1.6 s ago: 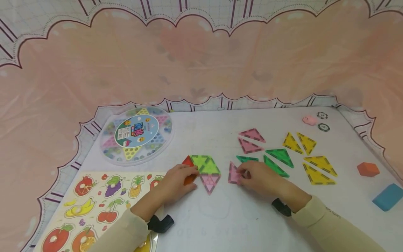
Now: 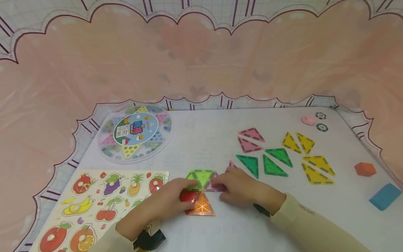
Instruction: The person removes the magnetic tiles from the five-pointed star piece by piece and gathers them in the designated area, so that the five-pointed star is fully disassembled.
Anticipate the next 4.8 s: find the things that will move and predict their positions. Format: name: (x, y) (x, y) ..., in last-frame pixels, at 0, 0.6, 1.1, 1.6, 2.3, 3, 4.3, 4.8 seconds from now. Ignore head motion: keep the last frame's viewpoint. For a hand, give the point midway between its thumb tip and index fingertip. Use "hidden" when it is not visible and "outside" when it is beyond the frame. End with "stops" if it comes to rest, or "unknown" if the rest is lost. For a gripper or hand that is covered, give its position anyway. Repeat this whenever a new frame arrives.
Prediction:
small pink triangle tile: (213, 184) (209, 178) (207, 176) (208, 177) (221, 143) (221, 140) stops
light green triangle tile: (203, 177) (200, 174) (198, 173) (198, 173) (197, 173) (197, 173) (199, 174) (214, 162)
left hand: (194, 195) (194, 180) (194, 180) (194, 180) (194, 180) (187, 179) stops
right hand: (210, 191) (206, 175) (201, 174) (202, 176) (217, 140) (215, 146) (194, 175) (207, 161)

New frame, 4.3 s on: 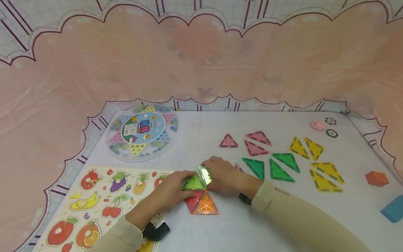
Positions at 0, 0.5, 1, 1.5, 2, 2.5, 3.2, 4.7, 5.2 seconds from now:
light green triangle tile: (205, 175) (219, 164) (225, 159) (225, 156) stops
light green triangle tile: (193, 183) (194, 183) (194, 183) (194, 183) (194, 183) (193, 174) (193, 174) (190, 176) hidden
orange triangle tile: (206, 205) (206, 205) (206, 205) (206, 205) (206, 205) (208, 193) stops
red triangle tile: (193, 200) (193, 200) (193, 200) (193, 200) (193, 200) (195, 190) (196, 190) (195, 188) hidden
left hand: (192, 183) (192, 183) (192, 183) (192, 183) (192, 183) (191, 175) (190, 174) (188, 179) unknown
right hand: (199, 176) (213, 163) (222, 156) (222, 157) (224, 153) (215, 174) (202, 190) stops

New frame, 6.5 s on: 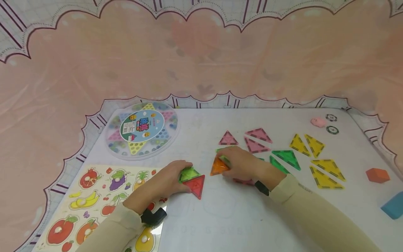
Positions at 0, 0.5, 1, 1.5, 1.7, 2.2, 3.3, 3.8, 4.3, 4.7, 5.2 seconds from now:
light green triangle tile: (189, 174) (190, 176) (189, 182) (187, 180) (187, 169) (194, 146) (209, 135) stops
red triangle tile: (196, 185) (199, 186) (200, 194) (202, 194) (205, 198) (217, 184) (220, 177) (210, 158) (204, 152) stops
left hand: (188, 177) (187, 177) (184, 183) (182, 180) (181, 170) (190, 146) (200, 134) (195, 131) (187, 142) (189, 154) (196, 150)
right hand: (215, 165) (207, 182) (198, 194) (201, 195) (204, 198) (216, 185) (220, 179) (207, 159) (202, 153) (201, 152) (211, 164)

